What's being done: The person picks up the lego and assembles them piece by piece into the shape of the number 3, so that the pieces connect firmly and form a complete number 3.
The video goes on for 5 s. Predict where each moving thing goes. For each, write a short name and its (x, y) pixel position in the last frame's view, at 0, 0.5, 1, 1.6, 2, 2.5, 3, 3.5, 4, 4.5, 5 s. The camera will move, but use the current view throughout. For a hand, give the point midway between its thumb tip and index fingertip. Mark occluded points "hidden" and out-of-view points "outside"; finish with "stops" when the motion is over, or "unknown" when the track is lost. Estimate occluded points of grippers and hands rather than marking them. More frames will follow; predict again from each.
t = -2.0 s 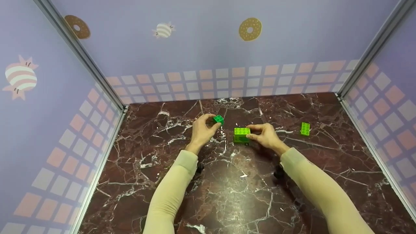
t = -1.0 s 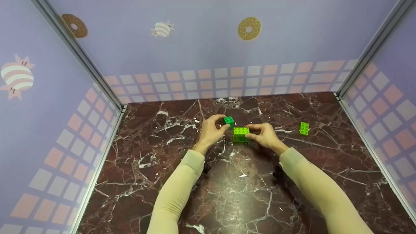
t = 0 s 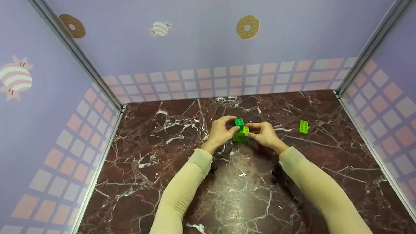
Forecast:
right hand: (243, 127) (242, 127) (244, 123) (244, 124) (244, 125) (244, 125) (245, 124) (247, 124) (255, 124) (266, 122) (276, 121)

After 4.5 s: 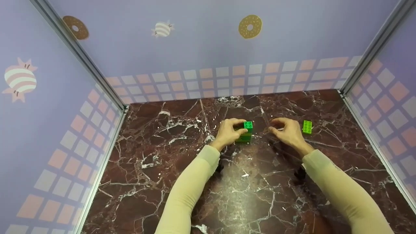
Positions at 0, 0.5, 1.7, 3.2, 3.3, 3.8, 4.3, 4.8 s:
lime green rectangular lego brick: (307, 127) (307, 127) (307, 127) (306, 126) (306, 126) (303, 125) (301, 122) (299, 121)
right hand: (268, 123) (279, 121) (303, 125) (303, 127) (304, 127) (304, 125) (302, 122) (299, 121)

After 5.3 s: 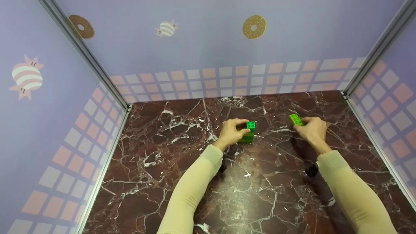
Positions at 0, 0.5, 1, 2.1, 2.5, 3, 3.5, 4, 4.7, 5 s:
lime green rectangular lego brick: (296, 120) (290, 120) (283, 120) (272, 116) (265, 116) (255, 119) (249, 121) (248, 122) stops
right hand: (295, 120) (288, 120) (283, 120) (272, 116) (267, 116) (257, 117) (251, 119) stops

